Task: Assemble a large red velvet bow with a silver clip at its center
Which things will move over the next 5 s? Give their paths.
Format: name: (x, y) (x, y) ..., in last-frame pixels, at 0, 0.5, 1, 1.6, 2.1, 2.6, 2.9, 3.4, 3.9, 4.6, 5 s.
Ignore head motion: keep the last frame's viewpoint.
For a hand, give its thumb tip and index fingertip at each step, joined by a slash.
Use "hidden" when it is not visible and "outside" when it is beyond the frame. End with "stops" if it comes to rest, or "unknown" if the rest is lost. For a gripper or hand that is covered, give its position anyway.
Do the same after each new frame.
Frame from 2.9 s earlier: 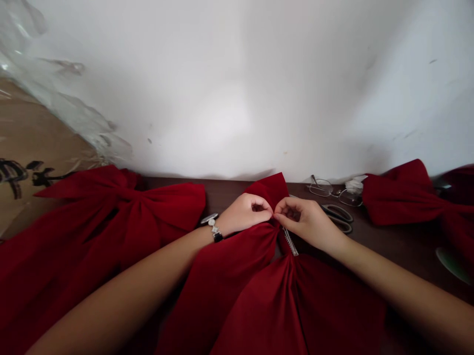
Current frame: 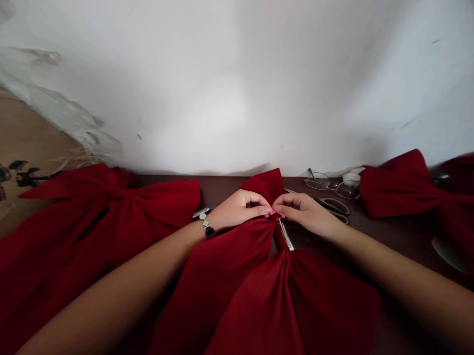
large red velvet bow with silver clip: (273, 269) (273, 268) (272, 265) (272, 264) (272, 264) (263, 262) (266, 266) (267, 262) (267, 263) stops
left hand: (270, 210)/(272, 216) (270, 202)/(269, 208) (271, 218)/(273, 212) (271, 210)/(273, 215) (271, 207)/(270, 214) (265, 203)/(270, 207) (271, 209)/(269, 214) (272, 210)/(270, 212) (271, 210)/(271, 210) (268, 213)/(274, 214) (268, 214)/(273, 217)

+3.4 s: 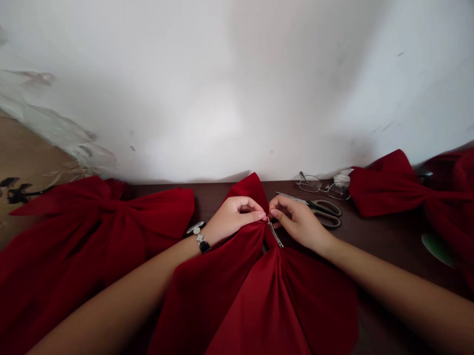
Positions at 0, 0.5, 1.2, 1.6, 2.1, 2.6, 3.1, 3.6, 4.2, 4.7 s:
left hand: (265, 215)/(263, 218) (264, 215)/(264, 215) (261, 218)/(267, 219) (262, 220)/(266, 222) (261, 220)/(266, 222) (261, 220)/(265, 224) (260, 219)/(265, 221) (258, 217)/(259, 207) (262, 219)/(266, 203) (263, 219)/(267, 199)
right hand: (269, 212)/(273, 217) (269, 214)/(270, 218) (268, 220)/(266, 220) (267, 219)/(267, 220) (266, 222)/(266, 216) (266, 222)/(266, 219) (267, 223)/(262, 224) (269, 228)/(264, 231) (260, 220)/(263, 218) (261, 220)/(267, 215)

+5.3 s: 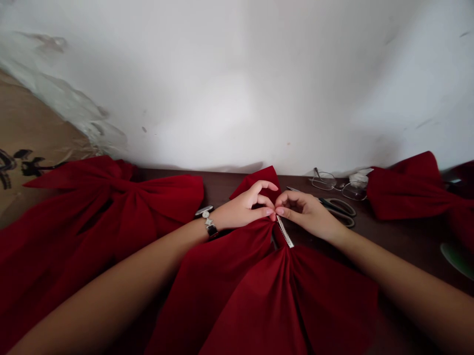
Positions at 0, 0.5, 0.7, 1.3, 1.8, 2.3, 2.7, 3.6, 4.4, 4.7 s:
left hand: (275, 211)/(278, 194) (274, 210)/(277, 196) (272, 213)/(277, 196) (277, 217)/(278, 194) (275, 215)/(278, 196) (268, 210)/(271, 194) (265, 210)/(271, 195) (272, 213)/(273, 213) (271, 214)/(271, 216) (270, 214)/(269, 216)

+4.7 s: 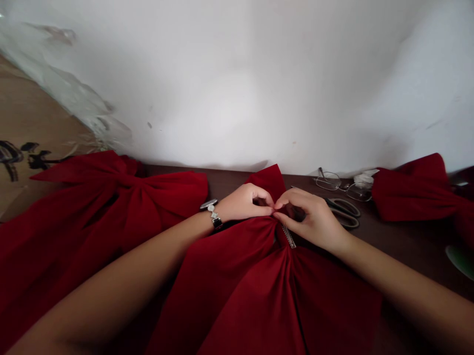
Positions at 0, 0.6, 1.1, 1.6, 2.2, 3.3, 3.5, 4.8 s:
left hand: (273, 212)/(273, 214) (272, 212)/(272, 215) (268, 217)/(266, 220) (265, 228)/(262, 231) (270, 207)/(268, 209) (269, 207)/(271, 206) (264, 203)/(271, 208) (286, 206)/(284, 209)
right hand: (279, 213)/(276, 212) (277, 208)/(279, 212) (279, 206)/(284, 211) (285, 206)/(287, 212) (284, 201)/(287, 207) stops

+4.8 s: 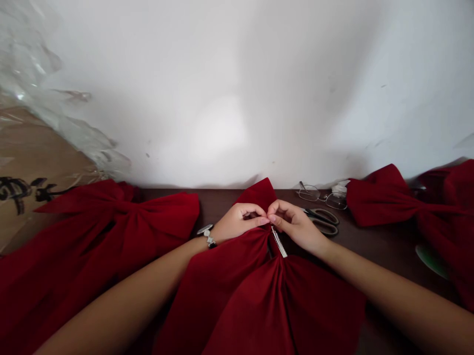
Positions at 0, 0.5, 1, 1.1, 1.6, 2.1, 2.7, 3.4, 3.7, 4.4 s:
large red velvet bow with silver clip: (266, 275) (266, 275) (265, 276) (264, 276) (261, 277) (260, 277) (257, 279) (253, 279) (256, 287) (255, 289)
black-handled scissors: (313, 217) (313, 217) (313, 217) (313, 217) (313, 217) (313, 217) (314, 217) (329, 210) (349, 215) (310, 232)
left hand: (270, 220)/(269, 223) (268, 217)/(266, 220) (262, 215)/(265, 215) (258, 218)/(265, 216) (260, 223)/(262, 218) (268, 226)/(267, 224) (264, 217)/(260, 220) (261, 214)/(259, 218) (268, 222)/(265, 226) (270, 223)/(267, 227)
right hand: (268, 215)/(273, 220) (269, 215)/(270, 218) (265, 221)/(270, 224) (265, 220)/(271, 223) (266, 220)/(272, 223) (265, 219)/(271, 223) (324, 221)/(325, 217) (334, 216)/(339, 214) (357, 233)/(356, 224) (321, 245)/(325, 242)

